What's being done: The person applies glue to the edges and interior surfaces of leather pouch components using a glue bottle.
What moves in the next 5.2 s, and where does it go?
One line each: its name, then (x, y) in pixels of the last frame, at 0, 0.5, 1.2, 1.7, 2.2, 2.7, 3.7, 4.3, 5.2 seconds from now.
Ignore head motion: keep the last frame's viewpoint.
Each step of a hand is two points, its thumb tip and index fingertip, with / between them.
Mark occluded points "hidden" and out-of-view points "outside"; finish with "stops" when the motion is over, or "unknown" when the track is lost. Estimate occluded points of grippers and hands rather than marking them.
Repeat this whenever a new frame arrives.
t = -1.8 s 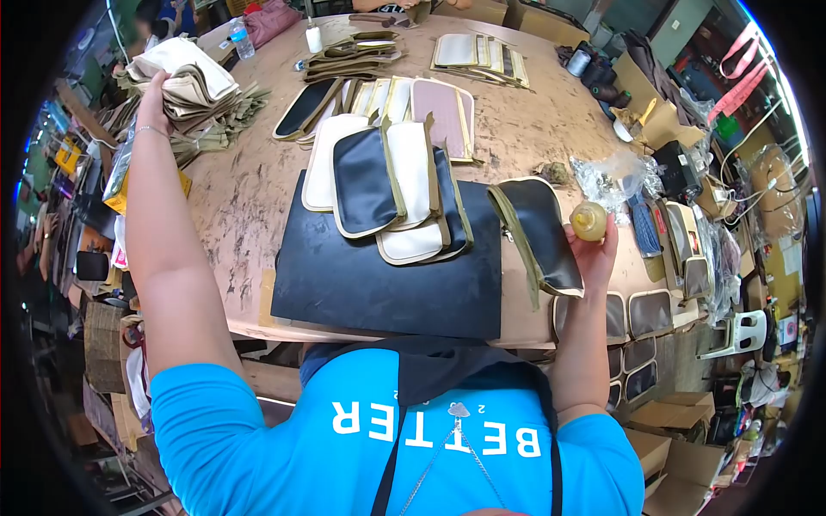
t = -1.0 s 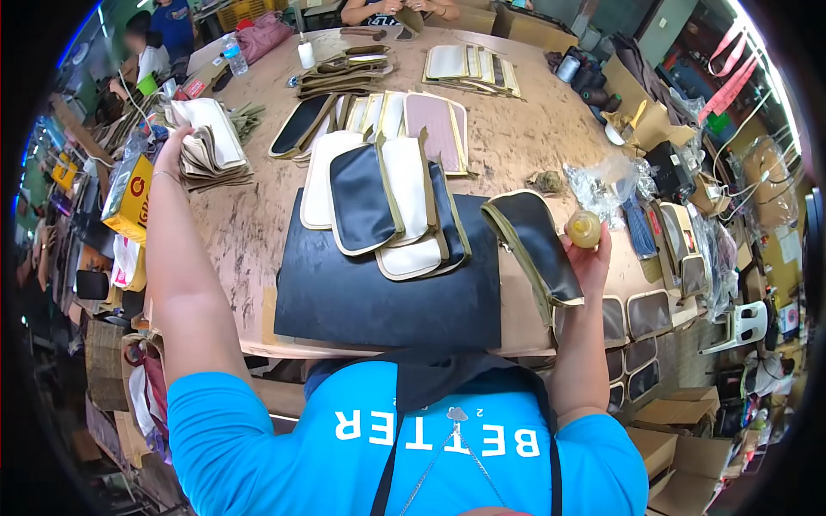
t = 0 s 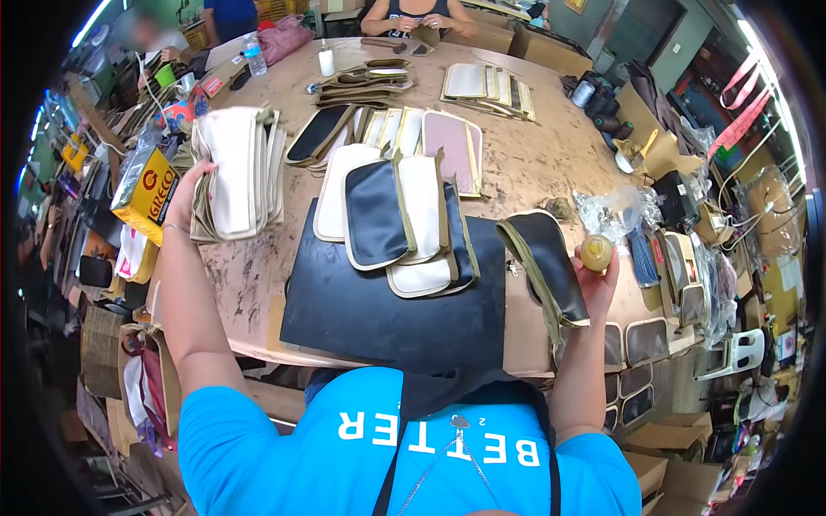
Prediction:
stack of white pouch panels with olive zippers: (237, 173) (230, 220) (233, 217) (230, 227) stops
glue squeeze bottle: (595, 252) (581, 252) (591, 260) (585, 257) (571, 245) (572, 239) (609, 253) (599, 250) (575, 250)
black and brown leather pouch with olive zipper: (543, 268) (530, 270) (538, 275) (530, 273) (510, 268) (510, 266) (546, 270) (534, 271) (510, 276)
left hand: (212, 162)/(215, 168) (207, 214)/(213, 218) (257, 198)/(230, 181) (453, 314)/(462, 288) (474, 308)/(495, 279) (458, 294)/(463, 254) (479, 354)/(487, 326) (453, 323)/(472, 299) (460, 299)/(470, 277)
right hand: (617, 249)/(595, 239) (603, 248)/(579, 238) (612, 255)/(589, 244) (607, 254)/(579, 240) (592, 247)/(564, 231) (589, 241)/(561, 224) (621, 260)/(596, 242) (612, 256)/(584, 239) (591, 250)/(563, 237)

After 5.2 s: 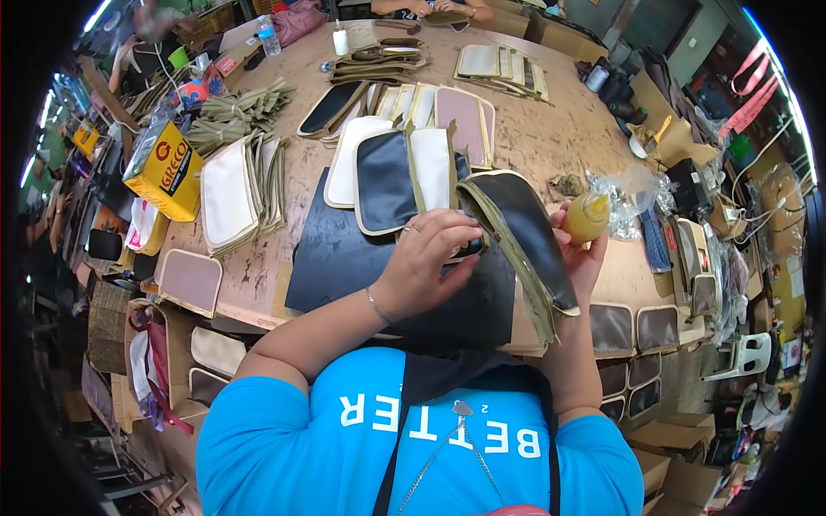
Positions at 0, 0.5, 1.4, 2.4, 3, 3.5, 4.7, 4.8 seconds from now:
glue squeeze bottle: (586, 218) (587, 218) (519, 207) (622, 237) (593, 235) (585, 238) (632, 218) (630, 219)
black and brown leather pouch with olive zipper: (520, 243) (522, 243) (516, 248) (446, 239) (425, 229) (424, 230) (474, 240) (475, 242)
left hand: (467, 258)/(477, 233) (468, 249)/(474, 220) (486, 281)/(475, 258) (403, 249)/(381, 252) (401, 243)/(385, 244) (403, 244)/(386, 244) (441, 269)/(456, 253) (444, 281)/(461, 260)
right hand: (602, 218)/(574, 204) (603, 218)/(575, 203) (555, 223)/(529, 220) (643, 245)/(654, 215) (612, 234)/(634, 198) (600, 238)/(622, 199) (650, 234)/(677, 206) (654, 232)/(676, 205)

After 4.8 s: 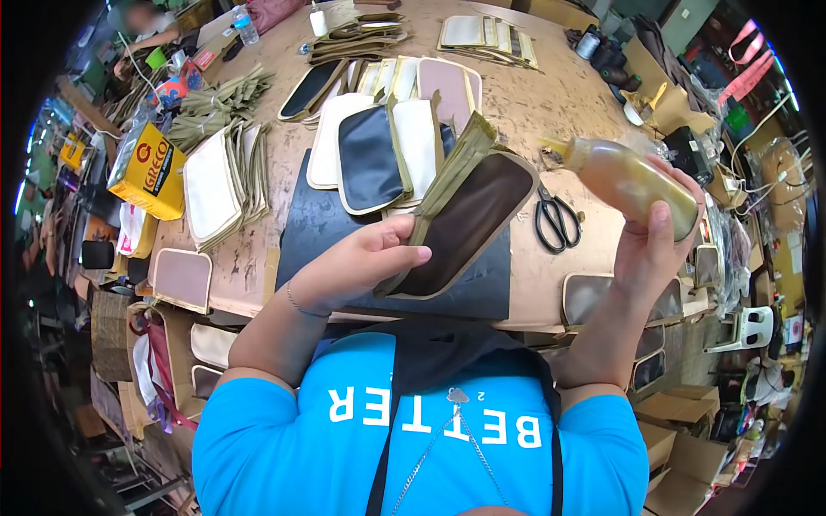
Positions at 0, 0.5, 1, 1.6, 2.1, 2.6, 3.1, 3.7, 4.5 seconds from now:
glue squeeze bottle: (630, 184) (599, 183) (584, 196) (553, 211) (526, 228) (512, 240) (497, 258) (532, 243) (595, 200)
black and brown leather pouch with olive zipper: (461, 214) (471, 225) (464, 229) (463, 232) (473, 204) (462, 201) (439, 191) (429, 178) (351, 138)
left hand: (428, 258)/(447, 234) (435, 263)/(452, 245) (436, 265)/(456, 239) (422, 231)/(444, 238) (401, 206)/(446, 234) (389, 190)/(447, 213) (373, 175)/(436, 195) (380, 191)/(418, 189) (372, 199)/(353, 170)
right hand: (658, 198)/(679, 169) (622, 190)/(651, 167) (604, 203)/(632, 169) (563, 217)/(603, 180) (537, 232)/(568, 190) (521, 246)/(552, 198) (498, 270)/(528, 215) (553, 254)/(573, 193) (637, 196)/(630, 162)

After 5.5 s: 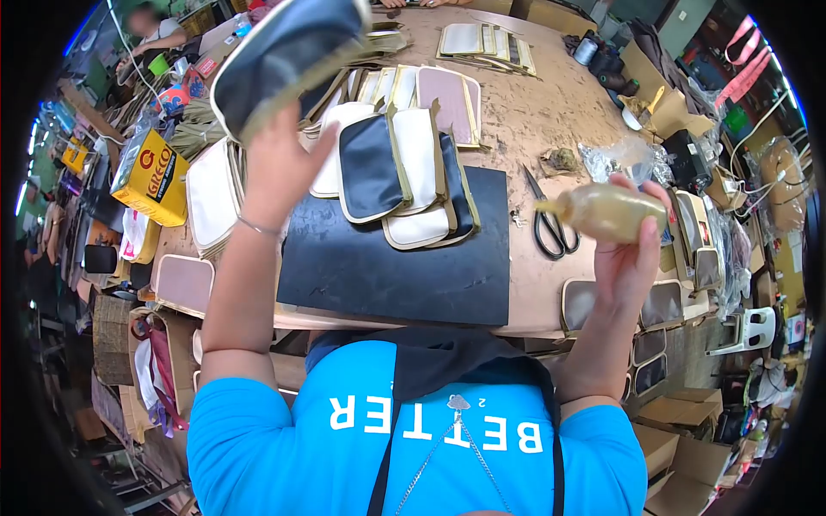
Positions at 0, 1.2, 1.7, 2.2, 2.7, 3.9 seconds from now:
glue squeeze bottle: (609, 213) (571, 214) (563, 228) (568, 212) (559, 223) (622, 241)
black and brown leather pouch with olive zipper: (289, 62) (362, 147) (358, 138) (364, 148) (355, 139) (510, 203)
left hand: (335, 127)/(300, 99) (369, 201)/(376, 177) (368, 198)/(367, 169) (369, 206)/(374, 177) (374, 203)/(367, 170) (469, 232)/(498, 198)
right hand: (654, 218)/(647, 179) (597, 205)/(613, 174) (583, 228)/(609, 186) (591, 210)/(612, 172) (576, 223)/(606, 186) (562, 238)/(553, 216)

